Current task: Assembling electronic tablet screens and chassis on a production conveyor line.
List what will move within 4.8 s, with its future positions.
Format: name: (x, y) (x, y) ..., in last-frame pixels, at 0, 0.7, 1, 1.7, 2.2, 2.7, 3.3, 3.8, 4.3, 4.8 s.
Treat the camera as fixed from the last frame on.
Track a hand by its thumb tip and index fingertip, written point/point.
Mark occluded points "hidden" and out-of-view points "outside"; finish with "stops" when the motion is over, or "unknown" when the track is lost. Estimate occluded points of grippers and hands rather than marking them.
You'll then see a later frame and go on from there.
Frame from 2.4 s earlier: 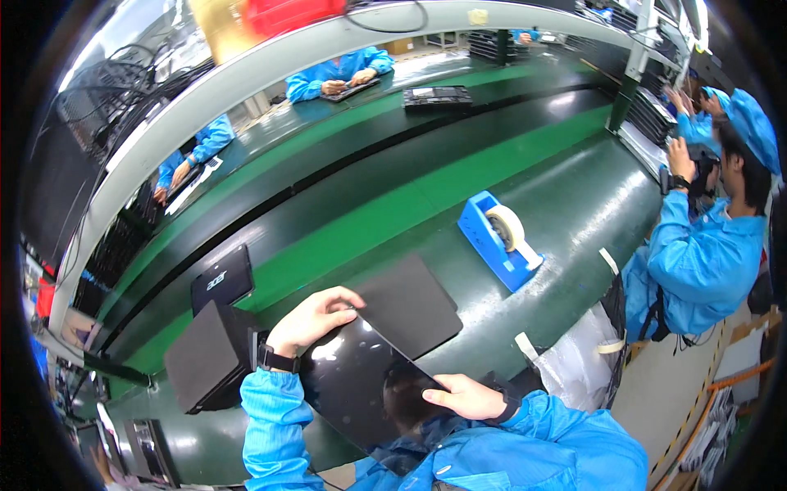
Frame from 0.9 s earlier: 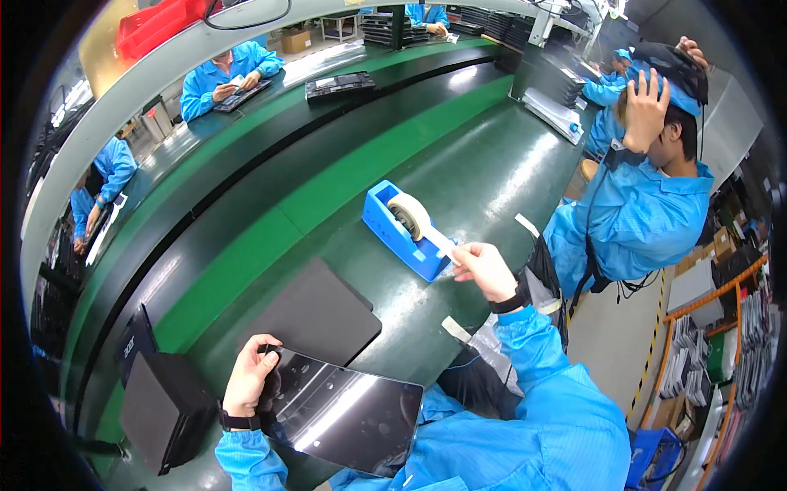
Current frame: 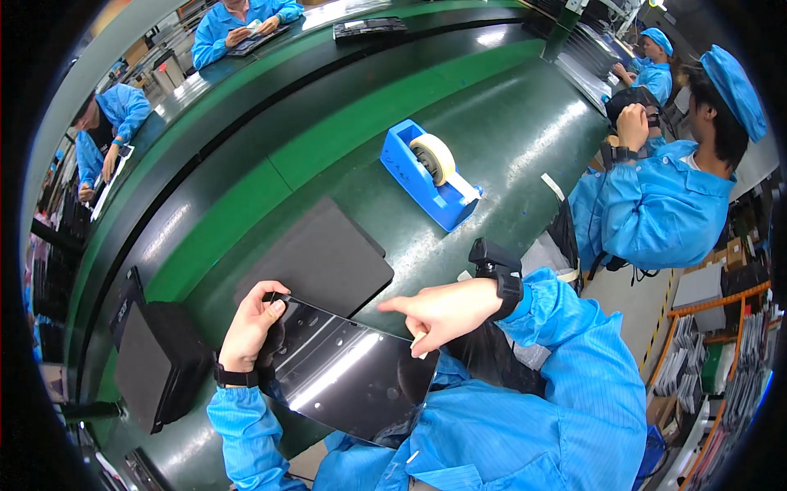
black Acer tablet: (346, 372) (346, 369) (343, 374) (321, 333) (334, 338) (304, 311) (306, 279) (304, 278) (314, 284) (324, 289)
small piece of masking tape: (419, 346) (415, 345) (412, 349) (371, 269) (312, 273) (216, 294) (220, 248) (218, 245) (226, 257) (237, 258)
left hand: (285, 303)/(286, 293) (281, 304)/(280, 293) (279, 309)/(277, 297) (232, 308)/(225, 288) (232, 352)/(246, 327) (221, 293)/(243, 281) (283, 323)/(283, 302) (291, 329)/(283, 306) (298, 342)/(295, 316) (309, 344)/(298, 316)
right hand: (417, 353)/(381, 306) (408, 335)/(405, 352) (416, 346)/(416, 339) (420, 313)/(389, 321) (391, 287)/(390, 287) (354, 314)/(348, 310) (351, 259)/(332, 275) (354, 265)/(357, 283) (371, 179)/(360, 193) (382, 183)/(381, 197)

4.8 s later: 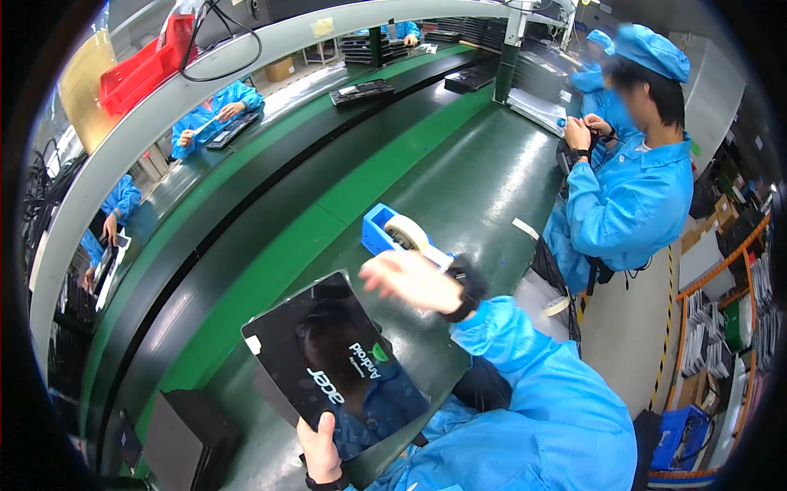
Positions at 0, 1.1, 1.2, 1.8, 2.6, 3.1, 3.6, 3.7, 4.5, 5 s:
black Acer tablet: (336, 365) (307, 359) (307, 360) (310, 363) (320, 378) (319, 377) (310, 373) (305, 371) (299, 388) (217, 304)
small piece of masking tape: (253, 345) (231, 342) (231, 342) (229, 345) (246, 352) (242, 352) (236, 358) (229, 361) (232, 341) hidden
small piece of masking tape: hidden (438, 259) (440, 263) (442, 300) (400, 403) (391, 400) (377, 388) (374, 389) (377, 409) (235, 338)
left hand: (329, 414)/(316, 391) (302, 403)/(296, 385) (301, 403)/(295, 385) (302, 409)/(297, 390) (305, 412)/(302, 391) (302, 413)/(300, 394) (296, 410)/(295, 391) (294, 412)/(292, 394) (285, 405)/(289, 387) (244, 407)/(246, 393)
right hand: (370, 267)/(371, 279) (452, 267)/(459, 273) (452, 272)/(456, 279) (463, 290)/(468, 293) (400, 392)/(357, 363) (390, 411)/(364, 377) (380, 369)/(378, 380) (394, 357)/(391, 356) (360, 383)/(368, 395) (272, 275)/(269, 283)

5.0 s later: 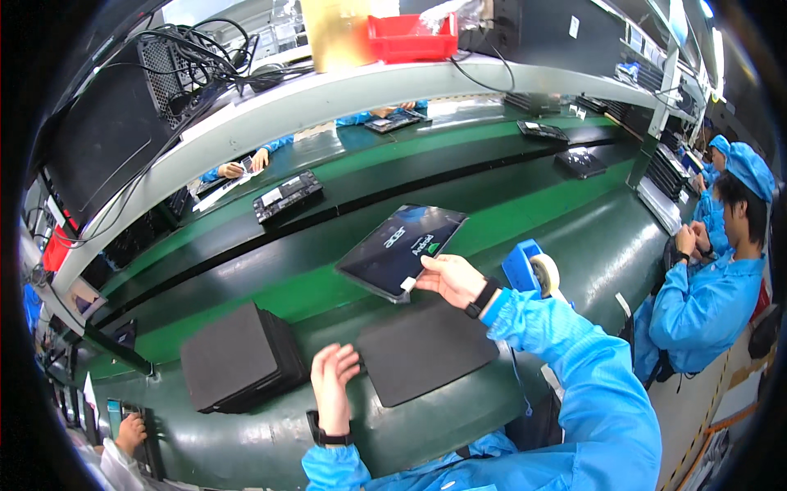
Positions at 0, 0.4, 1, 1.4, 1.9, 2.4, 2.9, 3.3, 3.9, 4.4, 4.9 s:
black Acer tablet: (402, 250) (399, 227) (319, 272) stops
thin stack of black foam pads: (427, 350) (427, 350) (429, 345) (424, 374) (415, 366) (209, 350) (217, 358) (222, 353) (225, 354) (215, 354) (237, 345)
small piece of masking tape: (408, 284) (379, 254) (291, 302) stops
left hand: (333, 355)/(338, 346) (360, 386)/(362, 379) (390, 357)/(374, 356) (387, 404)/(343, 372) (369, 388)/(351, 378) (161, 363)/(179, 361) (174, 381)/(193, 370) (181, 383)/(197, 371) (194, 391)/(203, 380) (204, 401)/(202, 392) (293, 413)/(281, 401)
right hand: (423, 256)/(415, 262) (405, 242)/(399, 247) (471, 321)/(488, 311) (484, 354)/(482, 305) (470, 346)/(469, 324) (258, 335)/(269, 304) (282, 337)/(282, 317) (297, 340)/(292, 327) unknown

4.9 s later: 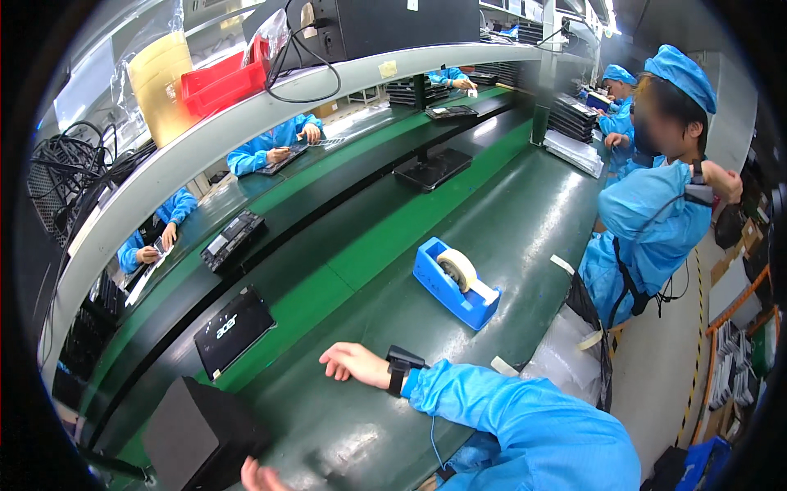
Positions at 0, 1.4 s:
left hand: (268, 480)/(253, 473) (267, 456)/(262, 451)
right hand: (327, 356)/(321, 365) (312, 384)/(305, 390)

